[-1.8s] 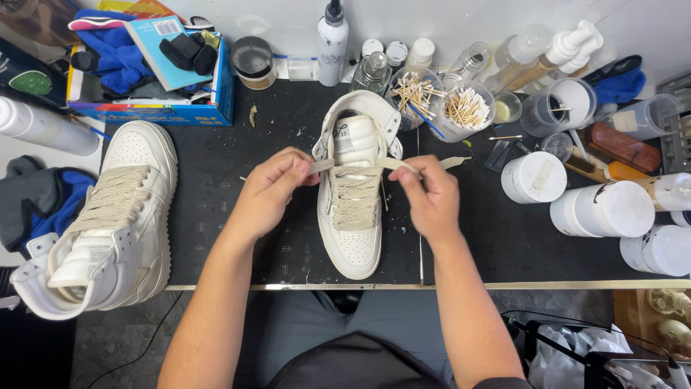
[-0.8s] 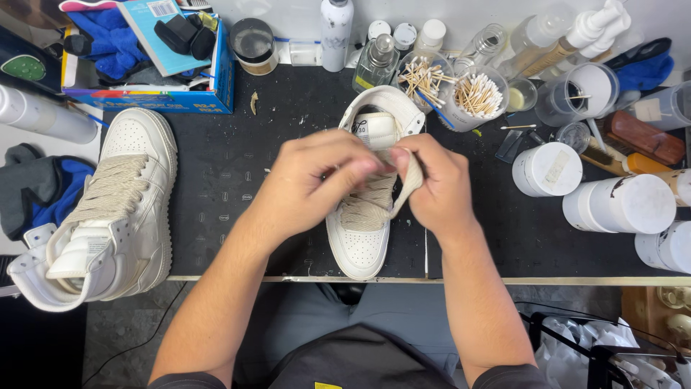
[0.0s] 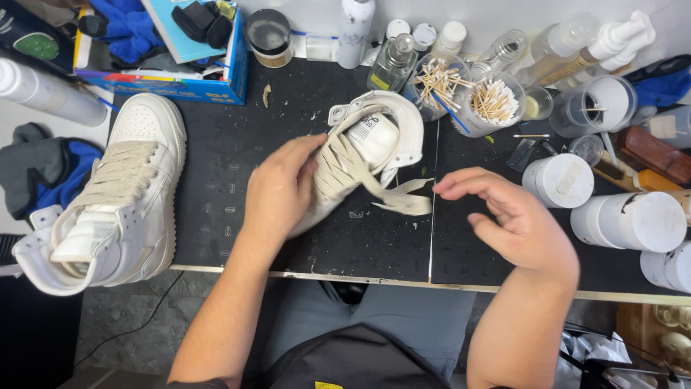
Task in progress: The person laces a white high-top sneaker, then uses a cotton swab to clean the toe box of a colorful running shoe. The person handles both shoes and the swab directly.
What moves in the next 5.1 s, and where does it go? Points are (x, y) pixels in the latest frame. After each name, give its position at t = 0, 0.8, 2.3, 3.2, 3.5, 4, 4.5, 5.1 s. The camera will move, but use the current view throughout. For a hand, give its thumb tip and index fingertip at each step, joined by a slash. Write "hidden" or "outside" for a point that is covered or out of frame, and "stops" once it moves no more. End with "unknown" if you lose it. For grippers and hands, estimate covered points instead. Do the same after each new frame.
white high-top sneaker: (348, 162) (329, 178) (332, 175) (339, 174) (342, 175) (354, 185) (351, 185) (345, 188)
beige flat shoelace: (351, 173) (331, 178) (329, 181) (336, 180) (339, 181) (357, 190) (351, 183) (334, 199)
left hand: (317, 159)/(321, 136) (319, 170)/(313, 161) (321, 156)/(326, 156) (321, 156)/(325, 155) (333, 158)/(326, 156) (340, 184)/(332, 174) (326, 177)/(319, 174) (321, 179)/(330, 185)
right hand: (470, 223)/(453, 197) (345, 161)/(343, 135) (333, 161)/(340, 154) (354, 167)/(357, 166) (355, 174)/(357, 168) (376, 210)/(401, 200) (439, 125)/(436, 124) (343, 180)/(348, 176)

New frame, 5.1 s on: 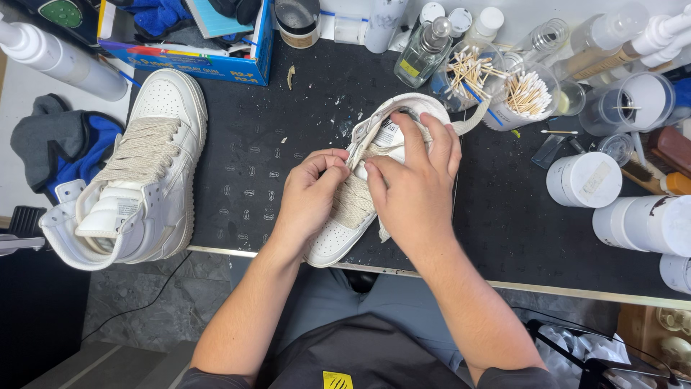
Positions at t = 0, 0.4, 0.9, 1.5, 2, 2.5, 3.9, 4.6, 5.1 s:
white high-top sneaker: (367, 178) (363, 176) (363, 177) (369, 182) (378, 179) (376, 177) (388, 187) stops
beige flat shoelace: (355, 189) (353, 186) (355, 184) (366, 187) (375, 186) (372, 185) (410, 168) (404, 181) (391, 188)
left hand: (342, 168)/(350, 174) (339, 161)/(338, 167) (350, 167)/(356, 157) (357, 164)/(360, 156) (362, 163)/(359, 156) (359, 162)/(355, 148) (401, 188)/(395, 171) (399, 184)/(396, 180) (371, 174)/(384, 166)
right hand: (367, 170)/(372, 165) (371, 168)/(378, 168) (376, 171)/(382, 166) (385, 180)/(396, 175) (400, 176)/(404, 175) (389, 182)/(404, 182) (471, 138)/(484, 133) (415, 190)/(421, 176) (416, 192)/(413, 186)

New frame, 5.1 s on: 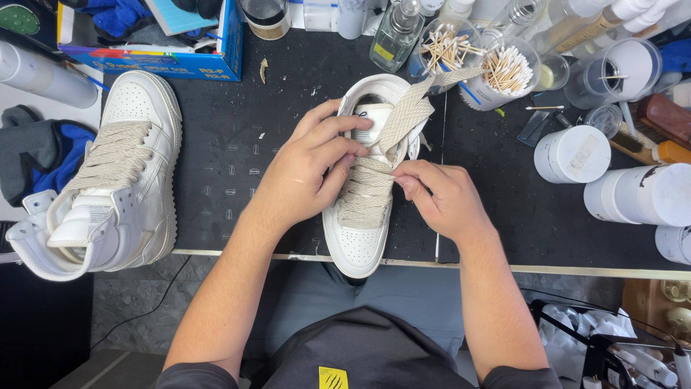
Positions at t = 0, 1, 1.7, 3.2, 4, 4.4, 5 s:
beige flat shoelace: (373, 176) (386, 169) (392, 170) (375, 191) (363, 191) (362, 190) (369, 184)
left hand: (351, 163)/(363, 154) (377, 172)/(370, 170) (386, 191)/(384, 183) (387, 133)/(363, 123) (395, 133)/(370, 124) (387, 135)/(369, 120) (351, 188)/(359, 102)
right hand: (400, 179)/(397, 172) (408, 166)/(420, 175) (408, 168)/(413, 167) (397, 180)/(402, 172) (361, 183)/(353, 191) (358, 181)/(357, 188) (364, 180)/(361, 185)

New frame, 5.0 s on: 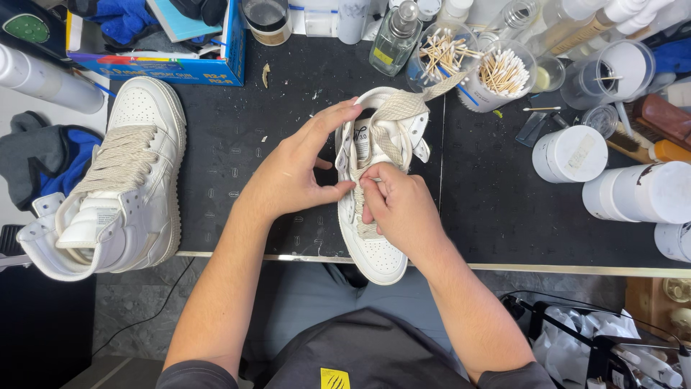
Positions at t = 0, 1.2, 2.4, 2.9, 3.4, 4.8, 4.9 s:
beige flat shoelace: (367, 186) (377, 186) (381, 176) (378, 176) (377, 176) (380, 195) (380, 194)
left hand: (349, 190)/(355, 105) (368, 160)/(353, 149) (386, 126)/(373, 120) (396, 150)/(392, 135) (320, 148)/(331, 153) (400, 119)/(374, 75) (387, 149)/(352, 130)
right hand: (361, 181)/(359, 187) (393, 165)/(400, 145) (400, 149)/(391, 130) (408, 144)/(395, 126) (445, 143)/(437, 136) (434, 152)/(412, 142) (425, 141)/(419, 117)

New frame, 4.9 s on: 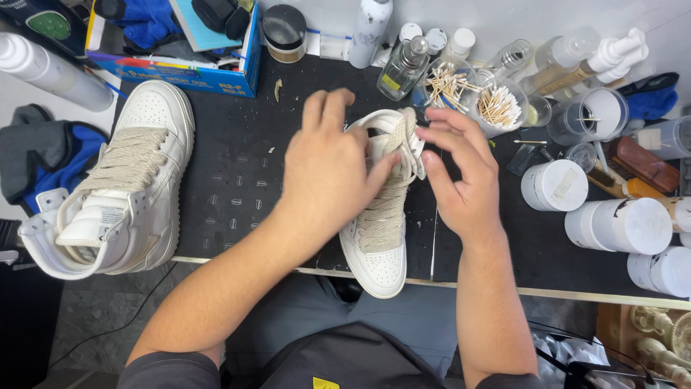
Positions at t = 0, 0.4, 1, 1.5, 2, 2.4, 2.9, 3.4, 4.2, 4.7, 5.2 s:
white high-top sneaker: (378, 203) (377, 200) (379, 196) (356, 197) (371, 199) (375, 197) (374, 187) (372, 191) (368, 196) stops
beige flat shoelace: (383, 203) (381, 200) (387, 198) (366, 224) (377, 195) (374, 202) (374, 202) (370, 209) (369, 212) (374, 202) (373, 206)
left hand: (392, 161)/(359, 142) (362, 151)/(355, 133) (396, 145)/(394, 136) (424, 157)/(416, 141) (371, 158)/(370, 148) (365, 134)/(359, 122) (352, 128)/(352, 127) (360, 129)/(354, 126) (350, 135)/(345, 134) (366, 170)/(375, 152) (363, 181)/(367, 182)
right hand: (427, 155)/(422, 133) (403, 136)/(402, 102) (446, 137)/(452, 116) (432, 155)/(436, 152) (403, 135)/(463, 108) (365, 171)/(381, 139) (370, 181)/(375, 174) (366, 200)/(373, 184) (366, 202)/(376, 180) (417, 174)/(417, 165) (379, 144)/(385, 131)

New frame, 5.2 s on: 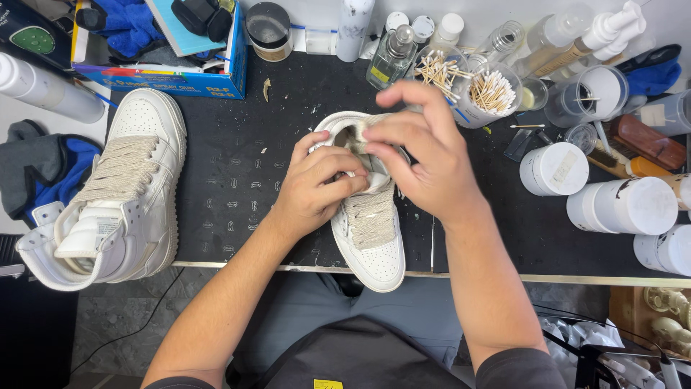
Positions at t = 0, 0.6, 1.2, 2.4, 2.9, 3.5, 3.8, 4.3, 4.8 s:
white high-top sneaker: (367, 201) (366, 203) (366, 204) (362, 200) (362, 200) (359, 193) (348, 191) (331, 173) (368, 173)
white high-top sneaker: (113, 191) (113, 191) (113, 191) (113, 191) (113, 191) (113, 191) (113, 191) (113, 191) (130, 208)
beige flat shoelace: (370, 211) (371, 202) (371, 205) (366, 210) (366, 210) (362, 198) (351, 194) (351, 181) hidden
left hand: (360, 185)/(364, 186) (353, 185)/(362, 181) (357, 180)/(361, 170) (351, 173)/(351, 154) (374, 156)/(357, 148) (334, 149)/(331, 143) (333, 168)/(314, 152) (165, 240)/(25, 284) (153, 255)/(68, 254)
right hand: (374, 149)/(379, 136) (426, 109)/(409, 80) (383, 141)/(393, 134) (376, 182)/(382, 136) (357, 234)/(400, 170) (349, 229)/(371, 165) (356, 225)/(366, 163) (347, 230)/(364, 148) (432, 195)/(357, 177)

